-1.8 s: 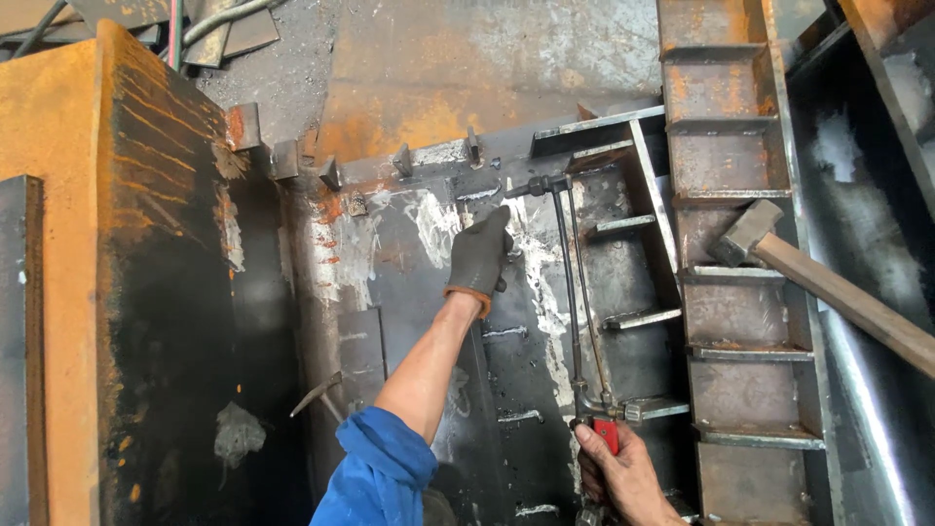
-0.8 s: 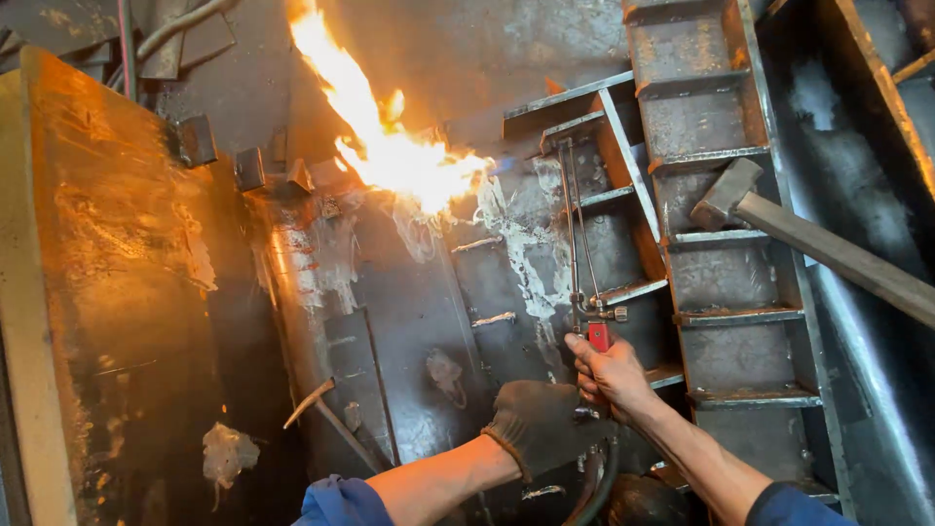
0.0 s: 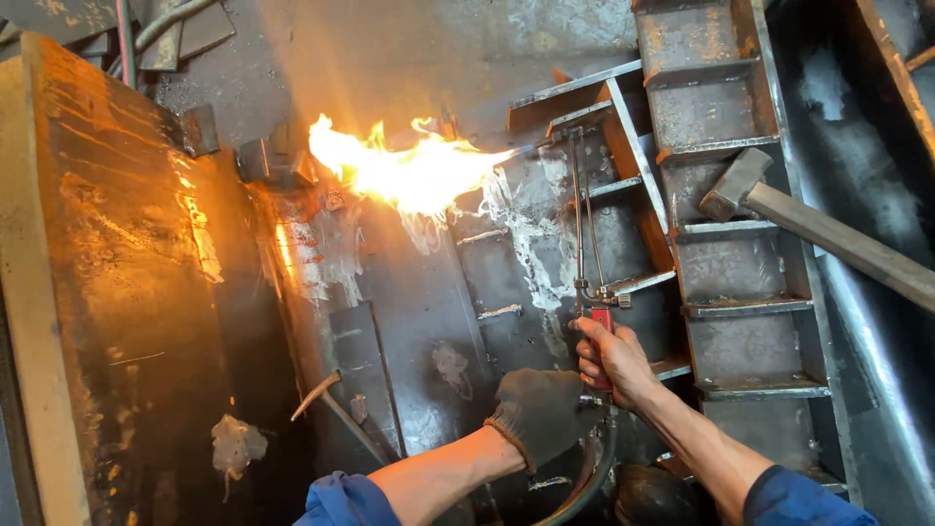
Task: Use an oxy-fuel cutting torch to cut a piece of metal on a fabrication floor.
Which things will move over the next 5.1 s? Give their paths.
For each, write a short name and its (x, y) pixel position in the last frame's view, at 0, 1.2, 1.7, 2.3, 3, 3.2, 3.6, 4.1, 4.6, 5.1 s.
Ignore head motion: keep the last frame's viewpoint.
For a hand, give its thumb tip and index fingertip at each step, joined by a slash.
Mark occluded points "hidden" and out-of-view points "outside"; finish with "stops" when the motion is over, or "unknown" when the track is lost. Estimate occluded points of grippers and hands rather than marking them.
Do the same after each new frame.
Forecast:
oxy-fuel cutting torch with red handle: (598, 300) (573, 311) (589, 325) (579, 313) (572, 309) (574, 307) (574, 308) (577, 310) (570, 313) (591, 320)
left hand: (602, 413)/(578, 406) outside (580, 463)/(541, 393) (591, 425)/(554, 422) (589, 420)/(551, 414) (587, 419)/(553, 413) (586, 420)/(553, 415) (590, 421)/(554, 417) (588, 428)/(554, 417) (608, 455)/(574, 418)
right hand: (583, 321)/(576, 330) (563, 328)/(566, 343) (566, 348)/(575, 359) (560, 330)/(570, 344) (553, 325)/(564, 337) (553, 325)/(564, 339) (554, 326)/(564, 339) (556, 328)/(553, 340) (556, 329)/(553, 341) (573, 337)/(584, 352)

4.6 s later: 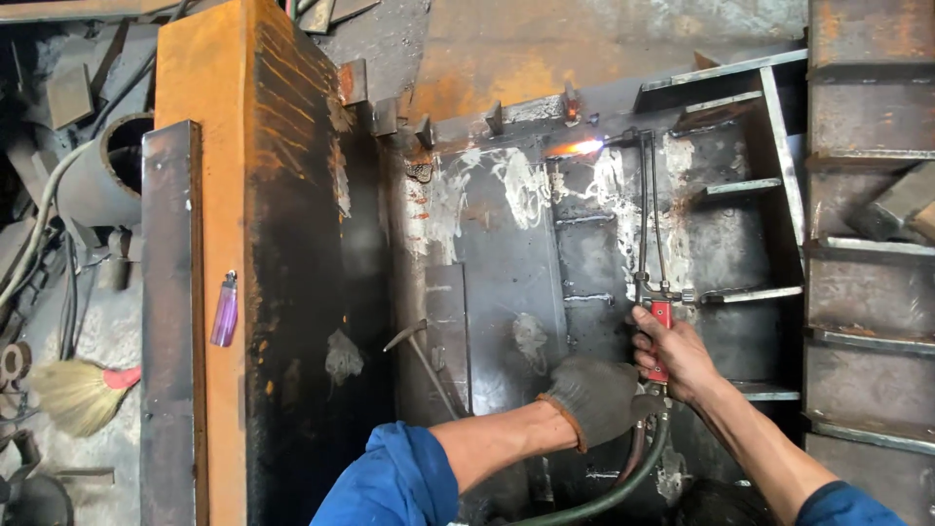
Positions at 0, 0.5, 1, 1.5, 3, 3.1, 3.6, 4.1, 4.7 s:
oxy-fuel cutting torch with red handle: (656, 295) (678, 303) (685, 329) (703, 323) (651, 343) (651, 335) (664, 328) (669, 321) (651, 328)
left hand: (658, 408)/(622, 393) (677, 436)/(644, 397) (675, 449)/(638, 413) (683, 477)/(640, 437) (679, 287)/(673, 295) (677, 283)/(671, 291) (681, 277)/(672, 284) stops
right hand: (637, 311)/(631, 324) (656, 318)/(664, 336) (660, 345)/(668, 362) (672, 339)/(683, 359) (625, 368)/(634, 337) (627, 364)/(640, 338) (632, 366)/(641, 327) (635, 363)/(647, 334) (633, 394)/(641, 374)

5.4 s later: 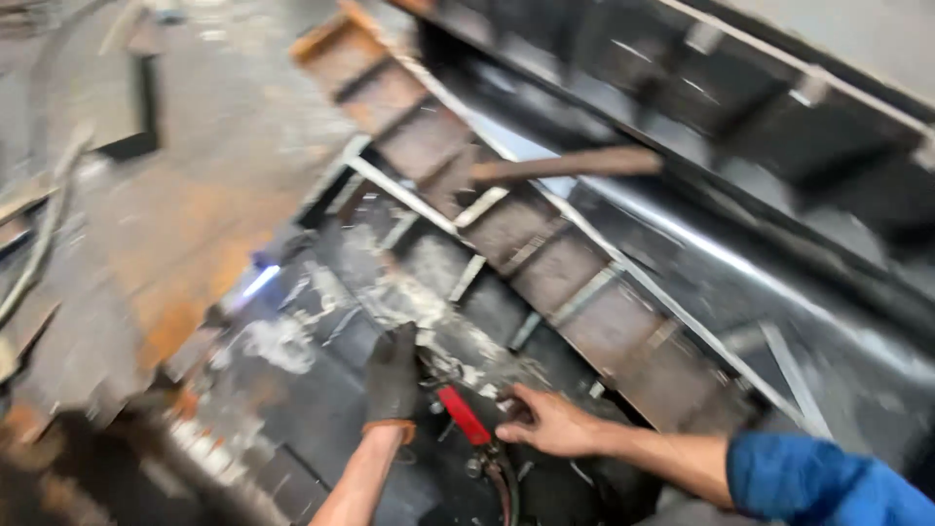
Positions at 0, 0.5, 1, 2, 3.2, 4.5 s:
oxy-fuel cutting torch with red handle: (438, 380) hidden hidden (433, 405) (497, 371) (450, 373)
steel try square: (786, 365) (786, 365) (786, 365) (786, 365) (912, 392) hidden
right hand: (503, 437)/(504, 399) (588, 406)/(595, 379) (539, 439)/(538, 413) (487, 417)/(488, 397) (906, 437)/outside (475, 446)/(469, 430)

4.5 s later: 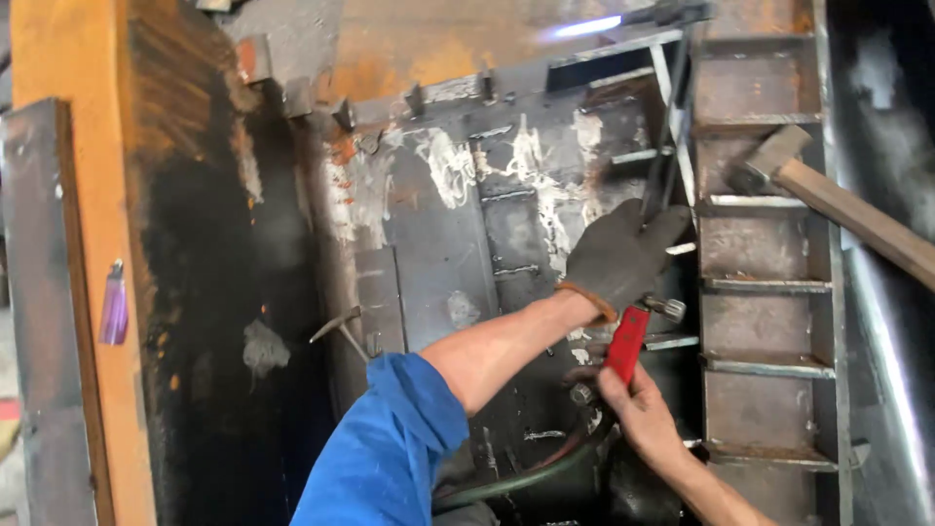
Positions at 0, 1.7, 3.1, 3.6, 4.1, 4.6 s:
oxy-fuel cutting torch with red handle: (643, 300) (560, 261) (435, 334) (445, 324) (501, 289) (559, 324)
flat L-shaped dark steel plate: (381, 314) hidden (466, 296) (477, 280) (488, 251) (454, 246)
left hand: (676, 217)/(651, 235) outside (541, 502)/(515, 473) (527, 471)/(499, 447) (488, 414)/(475, 397) (513, 402)/(495, 375)
right hand: (604, 376)/(596, 357) (552, 233)/(557, 257) (418, 350)/(430, 357) (421, 345)/(439, 348) (510, 348)/(501, 367) (558, 379)/(537, 398)

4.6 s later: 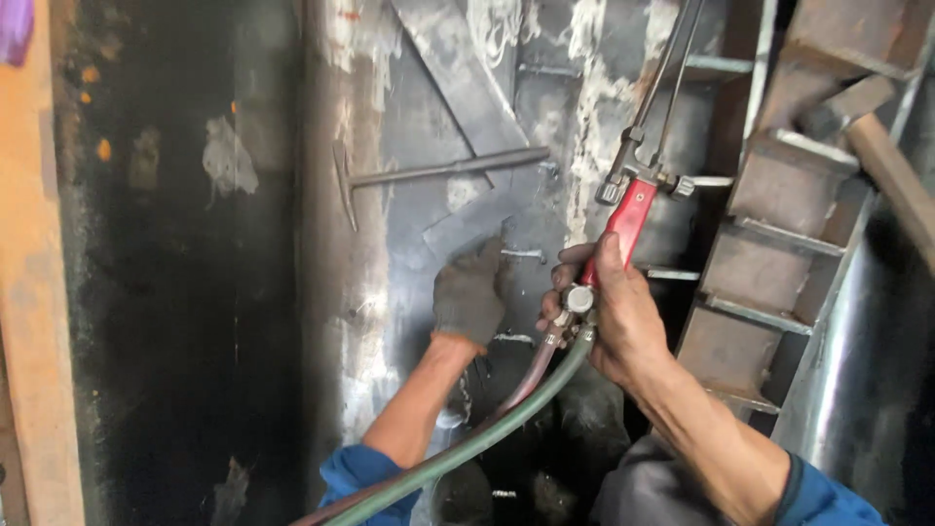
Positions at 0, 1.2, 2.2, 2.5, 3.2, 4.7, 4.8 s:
oxy-fuel cutting torch with red handle: (644, 178) (725, 165) (721, 123) (712, 86) (666, 138) hidden outside
flat L-shaped dark steel plate: (470, 95) outside (567, 6) (600, 201) (499, 226) hidden hidden
left hand: (509, 266)/(497, 234) (864, 97)/(797, 76) (838, 62)/(797, 36) (835, 1)/(746, 3) (754, 82)/(703, 56) unknown
right hand: (619, 235)/(570, 256) (612, 230)/(594, 230) (570, 298)/(553, 254) (613, 319)/(609, 284) (515, 347)/(504, 333) (911, 144)/outside (893, 136)/outside

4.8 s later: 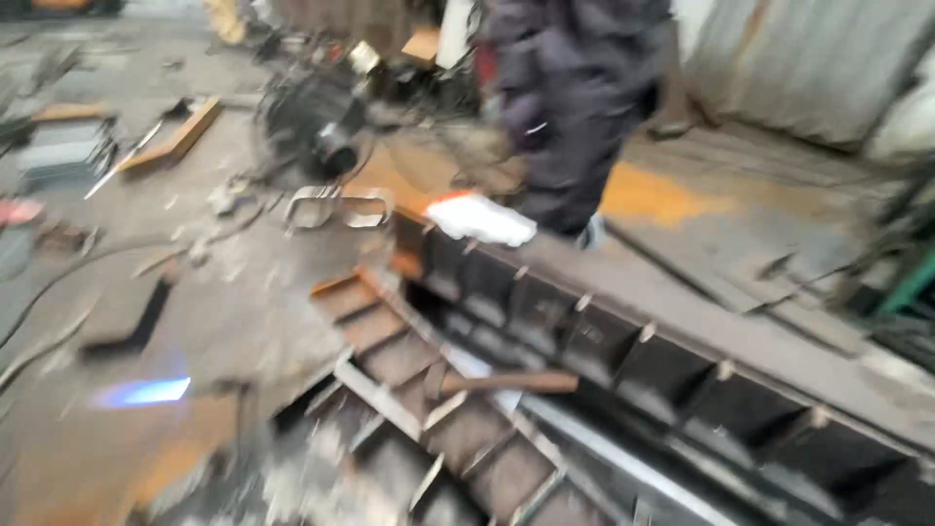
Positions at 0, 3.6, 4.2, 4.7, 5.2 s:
oxy-fuel cutting torch with red handle: (245, 460) hidden outside outside (425, 459)
right hand: (441, 436)/(438, 408) (924, 415)/(888, 424) outside outside (433, 508)/outside

